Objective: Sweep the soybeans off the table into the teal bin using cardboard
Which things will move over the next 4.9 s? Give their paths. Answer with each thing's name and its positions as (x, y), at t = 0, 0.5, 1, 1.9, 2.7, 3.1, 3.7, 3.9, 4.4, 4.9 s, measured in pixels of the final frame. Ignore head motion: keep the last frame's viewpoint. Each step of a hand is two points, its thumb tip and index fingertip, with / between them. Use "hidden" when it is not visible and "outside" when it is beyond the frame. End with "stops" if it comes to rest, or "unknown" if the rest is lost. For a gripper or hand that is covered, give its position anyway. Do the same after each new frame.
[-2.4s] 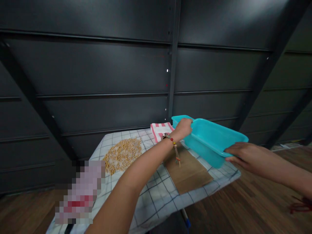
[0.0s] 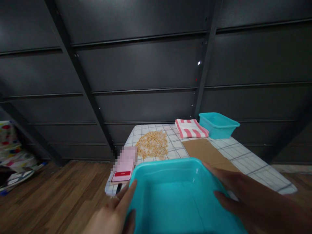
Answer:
teal plastic bin: (179, 200) (173, 217) (173, 229) outside stops
right hand: (213, 191)/(197, 164) (207, 221)/(193, 191) (208, 225)/(193, 197) (195, 207)/(172, 190) (196, 207)/(173, 190) (196, 205)/(173, 188) (190, 201)/(172, 186) (190, 201)/(172, 187) (173, 195)/(166, 179) (170, 196)/(165, 181)

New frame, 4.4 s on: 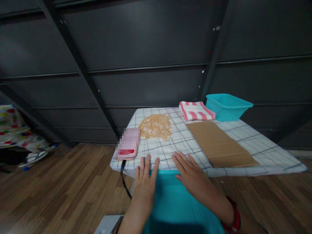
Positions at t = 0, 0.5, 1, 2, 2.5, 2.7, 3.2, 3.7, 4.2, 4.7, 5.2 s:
left hand: (142, 181)/(158, 159) (144, 173)/(156, 155) (143, 174)/(156, 155) (144, 173)/(157, 155) (143, 173)/(157, 156) (143, 174)/(158, 156) (143, 173)/(157, 156) (147, 173)/(154, 153) (153, 175)/(157, 153) (153, 174)/(156, 153) (151, 177)/(157, 153)
right hand: (177, 170)/(171, 157) (174, 171)/(169, 158) (178, 172)/(172, 153) (210, 192)/(201, 170) (196, 141)/(198, 139) (193, 139)/(196, 138) (178, 174)/(168, 153) (177, 174)/(167, 158) (177, 175)/(167, 160) (179, 167)/(169, 152) (184, 178)/(171, 160)

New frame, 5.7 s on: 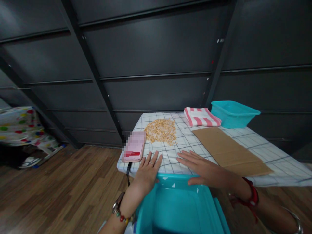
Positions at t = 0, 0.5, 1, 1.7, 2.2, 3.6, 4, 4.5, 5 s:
left hand: (151, 178)/(162, 156) (160, 179)/(161, 157) unknown
right hand: (187, 185)/(176, 162) (189, 186)/(173, 164) (183, 190)/(171, 162) (190, 187)/(180, 162) (191, 185)/(178, 163) (204, 151)/(201, 136) (211, 149)/(214, 146) (208, 150)/(210, 148) (199, 142)/(193, 143)

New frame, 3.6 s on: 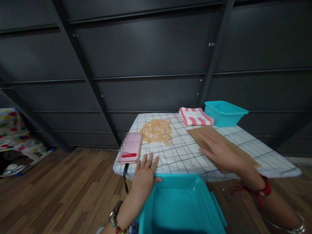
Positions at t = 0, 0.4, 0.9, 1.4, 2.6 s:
right hand: (199, 149)/(196, 135) (205, 148)/(209, 145) (203, 149)/(204, 146) (194, 141)/(189, 142) (153, 142)/(154, 139)

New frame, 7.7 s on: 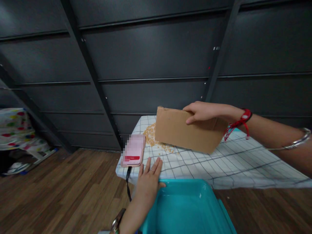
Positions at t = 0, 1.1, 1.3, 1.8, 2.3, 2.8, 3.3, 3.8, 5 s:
brown cardboard sheet: (188, 131) (170, 141) (175, 136) (176, 141) (175, 144) (175, 144) (188, 127) (186, 135) (191, 138)
pile of soybeans: (152, 136) (152, 136) (152, 136) (152, 136) (152, 136) (152, 136) (152, 136) (152, 136) (161, 134)
right hand: (188, 123)/(185, 120) (169, 133)/(166, 129) (172, 129)/(169, 126) (172, 131)/(168, 128) (171, 133)/(168, 131) (172, 131)/(169, 129) (188, 119)/(186, 118) (193, 131)/(194, 132) (200, 135)/(200, 137)

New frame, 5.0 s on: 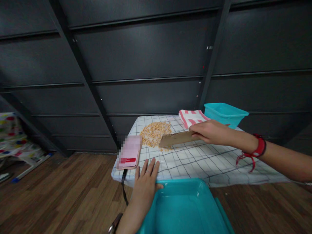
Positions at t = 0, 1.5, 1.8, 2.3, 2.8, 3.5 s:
brown cardboard sheet: (186, 137) (190, 143) (189, 143) (190, 145) (192, 150) (195, 152)
right hand: (194, 134)/(195, 136) (202, 140)/(203, 142) (200, 141)/(202, 143) (201, 141)/(203, 144) (204, 146)/(206, 149) (209, 151)/(210, 153)

